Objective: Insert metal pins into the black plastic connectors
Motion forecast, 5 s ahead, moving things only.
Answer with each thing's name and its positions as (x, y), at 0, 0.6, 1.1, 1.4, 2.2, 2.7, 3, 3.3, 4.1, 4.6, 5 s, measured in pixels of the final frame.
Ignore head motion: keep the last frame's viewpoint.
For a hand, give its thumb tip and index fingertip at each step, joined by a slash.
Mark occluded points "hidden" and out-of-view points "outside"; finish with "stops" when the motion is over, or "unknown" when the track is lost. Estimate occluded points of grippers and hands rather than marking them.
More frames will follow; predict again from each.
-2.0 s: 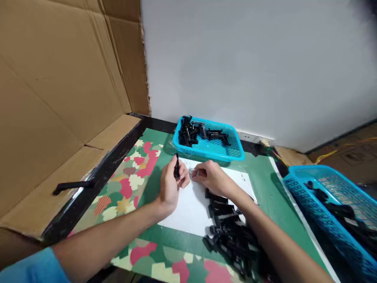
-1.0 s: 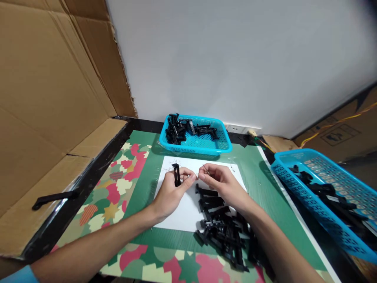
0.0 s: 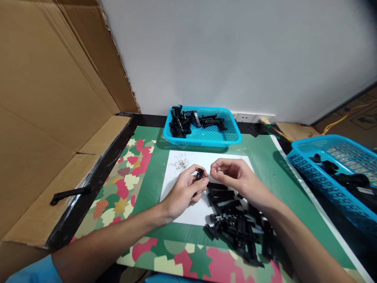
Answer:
black plastic connector: (199, 175) (198, 171) (198, 171) (197, 172) (192, 171) (195, 171) (196, 170) (195, 172) (203, 174) stops
left hand: (211, 177)/(206, 178) (209, 171)/(203, 177) (207, 171)/(205, 176) (208, 169)/(204, 175) (206, 168)/(202, 173) (207, 170)/(204, 174) (206, 170)/(202, 177) (209, 171)/(203, 176) (207, 173)/(212, 176) (211, 176)/(214, 178) (213, 175)/(214, 181)
right hand: (210, 172)/(213, 178) (205, 170)/(206, 173) (208, 170)/(205, 174) (214, 174)/(208, 175) (208, 171)/(205, 174) (210, 171)/(209, 176) (210, 173)/(208, 175) (208, 172)/(208, 177) (214, 170)/(212, 174) stops

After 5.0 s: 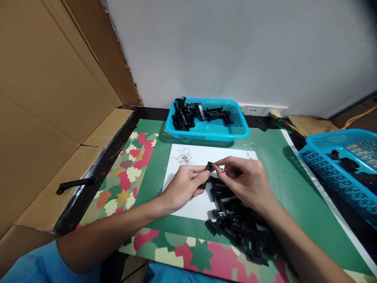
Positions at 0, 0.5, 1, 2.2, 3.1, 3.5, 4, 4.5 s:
pile of black plastic connectors: (239, 223) (239, 223) (239, 223) (239, 223) (239, 223) (239, 223) (243, 202) (251, 183)
left hand: (216, 169)/(217, 175) (212, 170)/(211, 182) (209, 170)/(211, 175) (204, 176)/(204, 175) (204, 175)/(204, 173) (207, 177)/(212, 170) (202, 175)/(216, 165) (200, 176)/(217, 168)
right hand: (217, 167)/(216, 171) (217, 170)/(214, 174) (216, 169)/(212, 160) (213, 155)/(217, 164) (214, 156)/(215, 163) (235, 173)/(224, 176) (210, 215)/(210, 183) (231, 194)/(227, 171)

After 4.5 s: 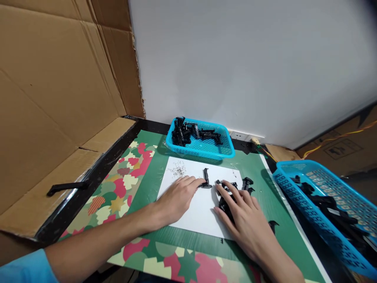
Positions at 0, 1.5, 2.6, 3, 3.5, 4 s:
pile of black plastic connectors: (236, 198) (254, 173) (248, 175) stops
black plastic connector: hidden hidden hidden hidden (206, 134) (207, 155)
left hand: (193, 188)/(208, 183) (229, 175)/(239, 168) (198, 189)/(208, 179) (195, 191)/(207, 193) (189, 213)/(189, 225) (188, 172)/(192, 167)
right hand: (219, 208)/(217, 186) (250, 185)/(249, 172) (205, 182)/(211, 194) (252, 166)/(259, 173) (205, 135)/(207, 130) (205, 146)/(203, 145)

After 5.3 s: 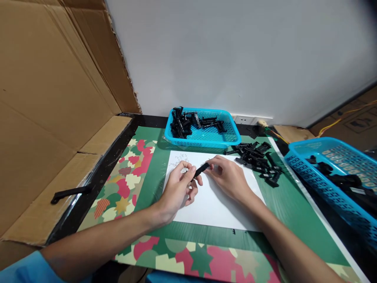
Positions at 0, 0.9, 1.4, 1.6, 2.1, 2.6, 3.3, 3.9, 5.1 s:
black plastic connector: (201, 170) (194, 162) (194, 166) (194, 167) (194, 169) (196, 169) (197, 171) (201, 177) (199, 180)
left hand: (197, 165)/(191, 172) (196, 163)/(195, 173) (198, 165)/(199, 180) (199, 166)/(200, 181) (200, 168)/(200, 180) (204, 171)/(202, 178) (206, 177)/(203, 180) (206, 176)/(209, 180) (202, 176)/(197, 193)
right hand: (206, 168)/(205, 168) (211, 170)/(211, 173) (212, 171)/(209, 173) (212, 171)/(209, 175) (213, 174)/(211, 176) (217, 171)/(217, 178) (206, 172)/(208, 179) (214, 169)/(214, 172) (206, 172)/(206, 176)

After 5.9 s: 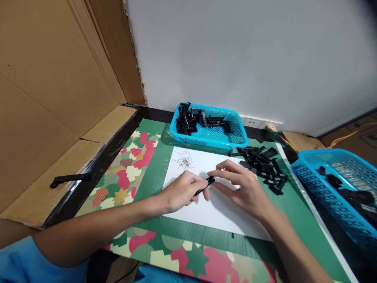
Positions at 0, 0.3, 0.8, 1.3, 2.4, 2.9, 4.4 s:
left hand: (212, 178)/(206, 199) (211, 185)/(215, 178) (208, 189)/(210, 181) stops
right hand: (217, 180)/(208, 175) (219, 178)/(212, 175) (221, 174)/(218, 171) (213, 178)/(216, 184) (217, 179)/(211, 185) (231, 168)/(223, 168) (211, 172)/(215, 174)

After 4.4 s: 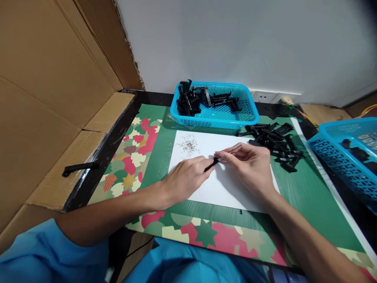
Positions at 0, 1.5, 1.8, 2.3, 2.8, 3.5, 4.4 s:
black plastic connector: (211, 164) (267, 107) hidden hidden hidden hidden hidden
black plastic connector: hidden hidden hidden (216, 147) (237, 199) (233, 193) (202, 155)
left hand: (214, 169)/(217, 165) (205, 171)/(214, 174) (208, 181)/(212, 184) (199, 139)/(222, 151) (231, 205)/(225, 215) (229, 195)/(220, 188) (214, 152)/(213, 161)
right hand: (218, 152)/(222, 155) (253, 108)/(255, 109) (231, 106)/(234, 97) (233, 153)/(231, 150) (223, 145)/(221, 151) (218, 144)/(219, 149) (217, 154)/(212, 156)

